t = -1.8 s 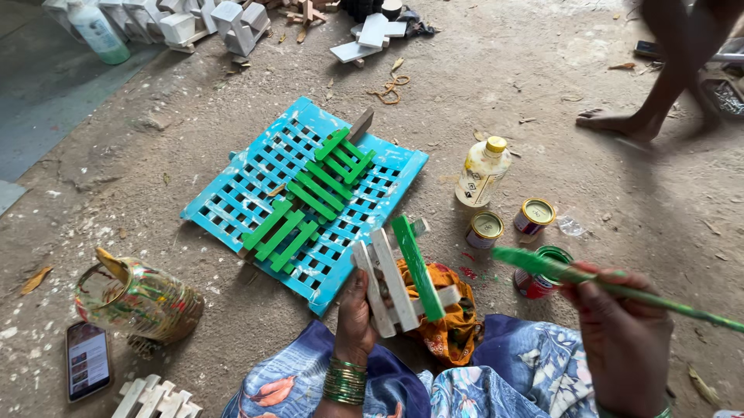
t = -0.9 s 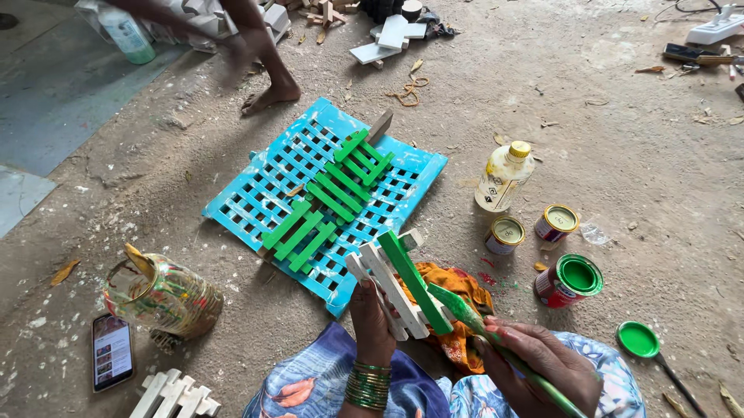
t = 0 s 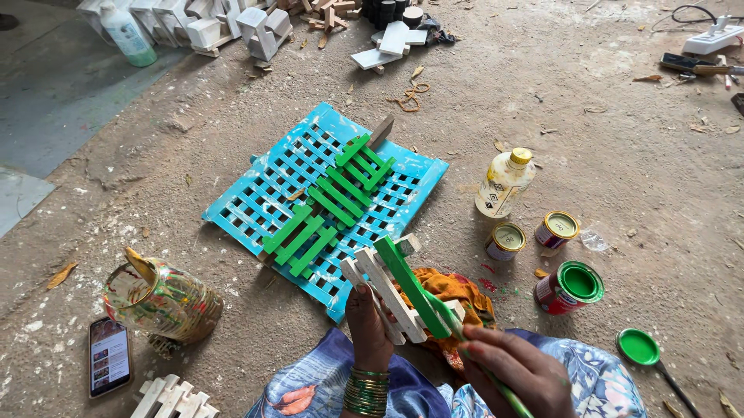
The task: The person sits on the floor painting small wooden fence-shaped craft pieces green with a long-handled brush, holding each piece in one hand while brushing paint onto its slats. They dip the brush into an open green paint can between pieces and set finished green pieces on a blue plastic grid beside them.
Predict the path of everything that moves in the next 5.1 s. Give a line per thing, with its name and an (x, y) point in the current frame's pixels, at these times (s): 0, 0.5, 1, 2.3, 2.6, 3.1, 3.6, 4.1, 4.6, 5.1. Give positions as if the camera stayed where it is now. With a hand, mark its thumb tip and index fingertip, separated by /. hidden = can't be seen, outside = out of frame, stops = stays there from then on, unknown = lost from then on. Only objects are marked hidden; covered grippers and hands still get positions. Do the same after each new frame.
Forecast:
partly green, partly white wooden fence piece: (395, 289) (393, 288) (388, 288) (383, 284) (380, 283) (378, 281) (376, 278) (384, 277) (362, 278) (357, 279)
long-handled green paintbrush: (488, 374) (488, 368) (501, 378) (530, 391) (509, 391) (509, 397) (521, 381) (501, 376) (648, 299) (606, 294)
left hand: (361, 286)/(376, 290) (359, 284)/(375, 290) (355, 285)/(371, 290) (350, 280)/(364, 289) (348, 280)/(361, 288) (346, 279)/(359, 289) (345, 278)/(357, 287) (359, 277)/(368, 287) (336, 282)/(342, 282) (328, 287)/(341, 290)
right hand: (464, 358)/(470, 346) (460, 355)/(467, 341) (465, 363)/(473, 346) (479, 368)/(486, 352) (472, 366)/(479, 349) (478, 377)/(482, 359) (489, 361)/(500, 346) (473, 348)/(476, 332) (604, 273)/(615, 267) (580, 279)/(584, 274)

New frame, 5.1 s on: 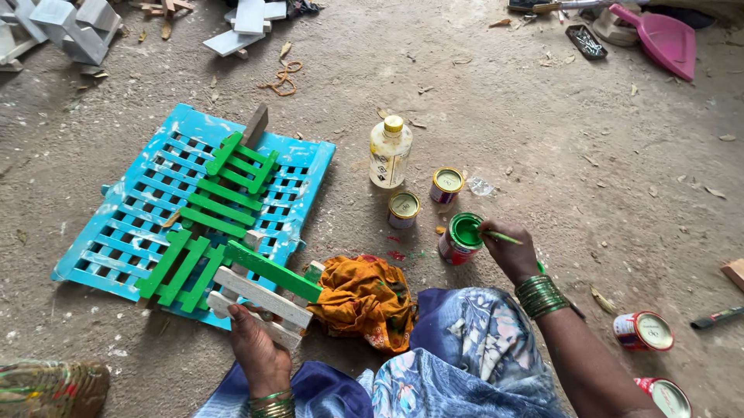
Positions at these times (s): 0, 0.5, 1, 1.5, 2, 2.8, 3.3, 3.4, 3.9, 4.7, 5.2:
partly green, partly white wooden fence piece: (265, 290) (281, 291) (278, 290) (285, 286) (283, 286) (281, 288) (279, 288) (280, 288) (292, 288) (300, 291) (293, 291)
long-handled green paintbrush: (494, 235) (508, 236) (455, 287) (420, 314) (419, 323) (418, 337) (422, 361) (425, 349) (467, 312) (372, 333) (350, 345)
left hand: (232, 310)/(251, 307) (249, 298)/(263, 297) (254, 296)/(260, 291) (262, 293)/(272, 293) (259, 292)/(267, 288) (245, 301)/(262, 303) (238, 305)/(259, 305) (238, 305)/(260, 306) (251, 306)/(271, 281) (261, 291)/(278, 275) (253, 296)/(266, 276)
right hand: (472, 228)/(474, 222) (500, 237)/(497, 227) (402, 280)/(404, 267) (375, 297)/(375, 285) (372, 300)/(371, 289) (387, 328)/(389, 313) (390, 350)/(387, 333) (398, 344)/(395, 326) (428, 314)/(435, 295) (335, 322)/(330, 301) (323, 336)/(318, 317)

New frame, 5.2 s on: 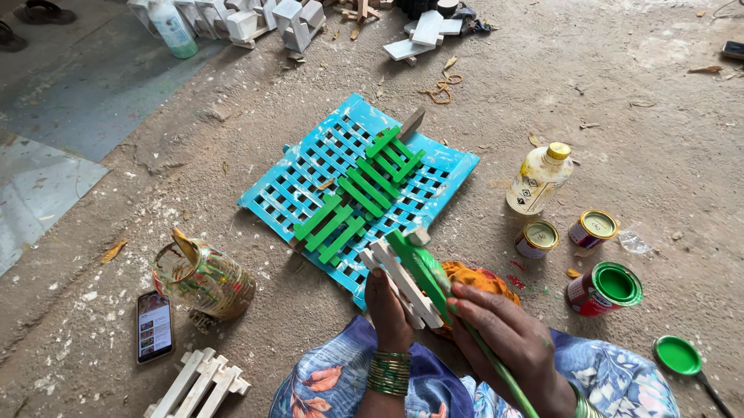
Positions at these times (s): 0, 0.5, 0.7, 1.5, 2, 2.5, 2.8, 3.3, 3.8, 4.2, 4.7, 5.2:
partly green, partly white wooden fence piece: (408, 279) (394, 274) (391, 273) (388, 277) (369, 282) (372, 285) (382, 285) (396, 278) (401, 278) (403, 278) (404, 280) (407, 299)
long-handled green paintbrush: (479, 341) (516, 375) (563, 374) (642, 355) (671, 310) (656, 308) (681, 311) (618, 347) (596, 357) (590, 360) (579, 364) (594, 353)
left hand: (376, 270)/(388, 257) (358, 269)/(372, 258) (357, 269)/(369, 255) (356, 273)/(368, 261) (353, 268)/(371, 288) (353, 270)/(374, 288) (361, 273)/(380, 290) (369, 269)/(391, 275) (375, 267)/(395, 265) (375, 268)/(395, 266) (377, 268)/(397, 264) (398, 272)/(413, 287)
right hand: (453, 323)/(456, 304) (507, 377)/(506, 358) (530, 369)/(542, 347) (589, 334)/(590, 311) (640, 292)/(643, 285) (628, 291)/(632, 285) (656, 295)/(663, 288) (558, 331)/(564, 319) (537, 342)/(548, 327) (533, 348)/(542, 335) (523, 349)/(532, 336) (529, 341)/(537, 326)

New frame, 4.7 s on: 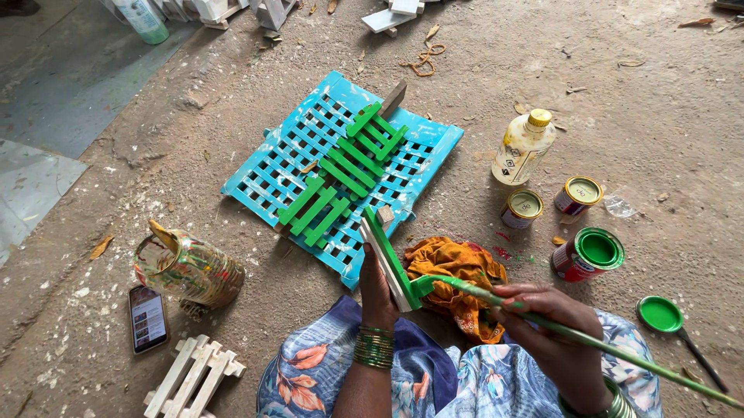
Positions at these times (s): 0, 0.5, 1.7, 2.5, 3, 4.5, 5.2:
partly green, partly white wooden fence piece: (392, 258) (395, 276) (412, 277) (415, 275) (415, 277) (403, 253) (400, 253)
long-handled green paintbrush: (558, 329) (572, 317) (562, 279) (565, 291) (570, 294) (682, 284) (644, 278)
left hand: (364, 248)/(385, 242) (385, 250)/(401, 264) (387, 248)/(406, 238) (391, 249)/(412, 242) (390, 251)/(410, 243) (371, 249)/(381, 243) (367, 253)/(380, 261)
right hand: (505, 318)/(512, 305) (511, 309)/(518, 294) (496, 258)/(504, 245) (501, 269)/(509, 256) (504, 266)/(511, 252) (644, 258)/(653, 250) (612, 256)/(619, 248)

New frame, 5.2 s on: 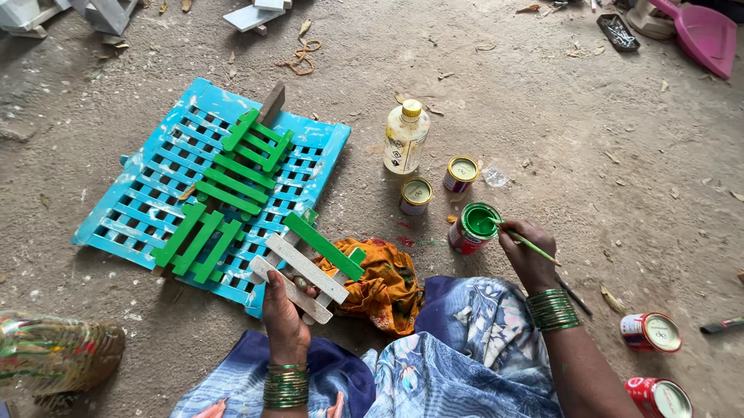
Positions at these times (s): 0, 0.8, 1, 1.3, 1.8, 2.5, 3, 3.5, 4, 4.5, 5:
partly green, partly white wooden fence piece: (307, 265) (323, 268) (325, 267) (325, 266) (324, 268) (310, 272) (313, 280) (314, 277) (310, 259) (294, 252) (287, 258)
long-handled green paintbrush: (521, 239) (463, 263) (427, 270) (439, 259) (429, 268) (464, 271) (418, 298) (428, 283) (485, 255) (548, 195) (492, 241)
left hand: (270, 274)/(288, 278) (292, 273)/(311, 276) (296, 271)/(317, 272) (298, 269)/(317, 270) (291, 270)/(312, 274) (269, 282)/(292, 276) (262, 287)/(297, 281) (263, 287)/(294, 283) (306, 274)/(300, 263) (298, 278)/(285, 266) (294, 282)/(277, 274)
right hand: (494, 225)/(498, 217) (411, 247)/(416, 235) (381, 253)/(385, 240) (390, 237)/(394, 227) (383, 250)/(388, 239) (411, 252)/(417, 242) (371, 277)/(373, 264) (382, 265)/(384, 250) (439, 240)/(448, 230) (544, 203)/(546, 199) (467, 238)/(466, 225)

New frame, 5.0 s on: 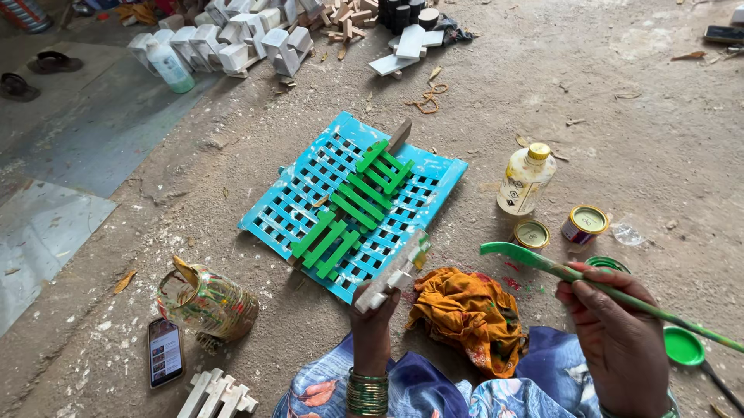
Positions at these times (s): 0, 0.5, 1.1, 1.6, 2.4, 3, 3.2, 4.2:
partly green, partly white wooden fence piece: (393, 273) (415, 281) (410, 272) (390, 275) (382, 269) (387, 269) (399, 277) (423, 288)
long-handled green paintbrush: (622, 297) (611, 290) (653, 277) (685, 268) (685, 283) (660, 294) (677, 292) (592, 292)
left hand: (396, 297)/(382, 285) (410, 298)/(402, 292) (404, 287)/(395, 275) (379, 285)/(374, 272) (385, 292)/(375, 277) (388, 295)/(382, 281) (405, 294)/(397, 294) (424, 295)/(415, 297)
right hand: (589, 288)/(590, 274) (589, 284)/(594, 272) (696, 307)/(692, 289) (665, 263)/(666, 260) (638, 263)/(648, 260) (623, 275)/(632, 270) (646, 279)/(655, 270) (528, 285)/(533, 274)

